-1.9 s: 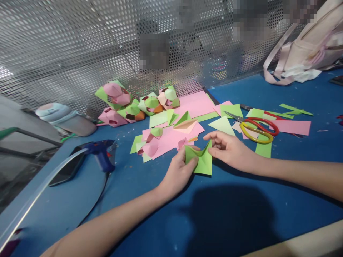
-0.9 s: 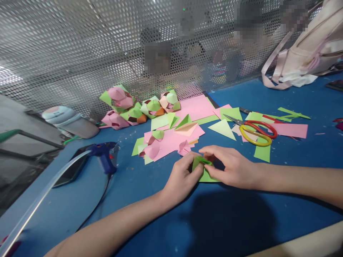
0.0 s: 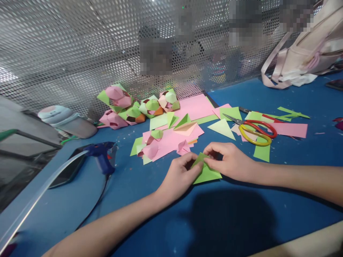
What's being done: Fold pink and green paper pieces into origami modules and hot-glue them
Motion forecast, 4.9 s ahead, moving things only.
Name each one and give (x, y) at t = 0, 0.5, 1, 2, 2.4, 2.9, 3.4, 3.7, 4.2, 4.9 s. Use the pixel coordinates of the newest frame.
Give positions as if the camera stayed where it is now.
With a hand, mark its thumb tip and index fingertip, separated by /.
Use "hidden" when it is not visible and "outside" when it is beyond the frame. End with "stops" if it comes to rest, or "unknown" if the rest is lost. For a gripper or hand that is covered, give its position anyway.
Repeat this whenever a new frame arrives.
left hand: (202, 162)/(201, 168) (198, 163)/(203, 163) (199, 162)/(203, 160) (202, 163)/(204, 162) (202, 161)/(205, 161) (201, 161)/(205, 161) (197, 163)/(205, 159) (200, 161)/(205, 160) (201, 161)/(205, 163) (201, 161)/(203, 159)

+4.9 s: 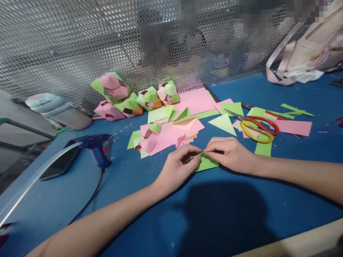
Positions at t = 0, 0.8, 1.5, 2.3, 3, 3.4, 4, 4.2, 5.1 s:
left hand: (201, 157)/(203, 154) (198, 158)/(205, 155) (200, 159)/(203, 158) (201, 155)/(198, 152) (201, 157)/(203, 154) (201, 158)/(204, 156) (201, 161)/(205, 152) (198, 164)/(205, 152) (196, 151)/(202, 149)
right hand: (207, 154)/(205, 157) (209, 154)/(207, 159) (208, 154)/(205, 158) (209, 145)/(206, 152) (209, 154)/(200, 150) (211, 153)/(203, 154) (210, 152)/(205, 152) (210, 152)/(206, 152) (211, 154)/(203, 151)

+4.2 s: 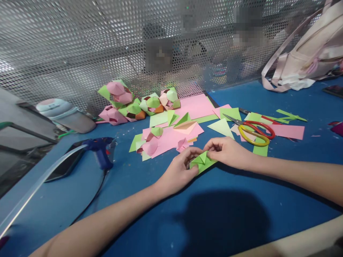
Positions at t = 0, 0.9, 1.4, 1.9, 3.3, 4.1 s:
left hand: (197, 166)/(204, 154) (195, 153)/(201, 152) (195, 155)/(200, 156) (199, 157)/(201, 157) stops
right hand: (209, 154)/(205, 155) (209, 156)/(202, 153) (209, 157)/(206, 157) (211, 156)/(206, 158) (208, 158)/(202, 156) (207, 157)/(207, 162)

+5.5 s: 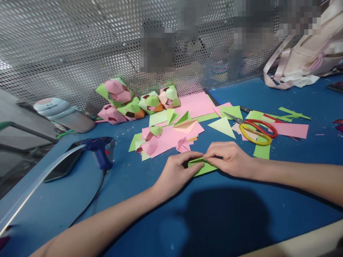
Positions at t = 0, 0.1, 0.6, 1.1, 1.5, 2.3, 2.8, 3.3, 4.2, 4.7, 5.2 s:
green folded origami paper: (203, 166) (203, 168) (201, 168) (199, 163) (202, 165) (195, 153) (197, 159) (197, 161) (198, 163) (201, 166) (201, 166)
left hand: (203, 163)/(205, 159) (202, 162)/(205, 161) (198, 160)/(199, 163) (197, 155)/(196, 158) (198, 157)/(199, 160) (194, 154)/(190, 153) (196, 153)/(194, 155) (193, 153)/(198, 156) (193, 154)/(195, 160) (194, 157)/(199, 161) (195, 158)/(201, 160)
right hand: (207, 159)/(205, 164) (207, 159)/(205, 164) (207, 156)/(205, 160) (206, 150)/(204, 155) (206, 149)/(205, 155) (201, 150)/(198, 151) (203, 152)/(200, 155) (204, 155)/(193, 154) (204, 160)/(193, 153) (198, 152)/(197, 155) (200, 156)/(199, 158)

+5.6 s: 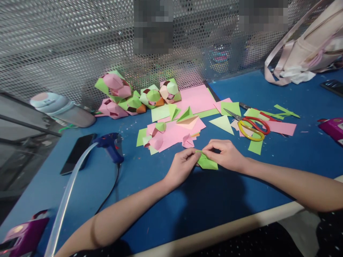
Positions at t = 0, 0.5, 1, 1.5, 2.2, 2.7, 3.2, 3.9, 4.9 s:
green folded origami paper: (206, 161) (207, 161) (206, 155) (199, 154) (199, 157) stops
left hand: (201, 154)/(203, 158) (201, 154)/(202, 155) (202, 154)/(196, 158) (200, 155)/(198, 153) (201, 155)/(200, 154) (202, 154)/(200, 154) (203, 154)/(200, 156) (200, 152)/(200, 153) (200, 150)/(200, 153)
right hand: (206, 151)/(204, 155) (205, 153)/(206, 156) (205, 151)/(201, 148) (204, 155)/(201, 145) (206, 156)/(201, 156) (205, 150)/(202, 151) (211, 136)/(203, 144) (202, 153)/(202, 152) (204, 150)/(203, 153)

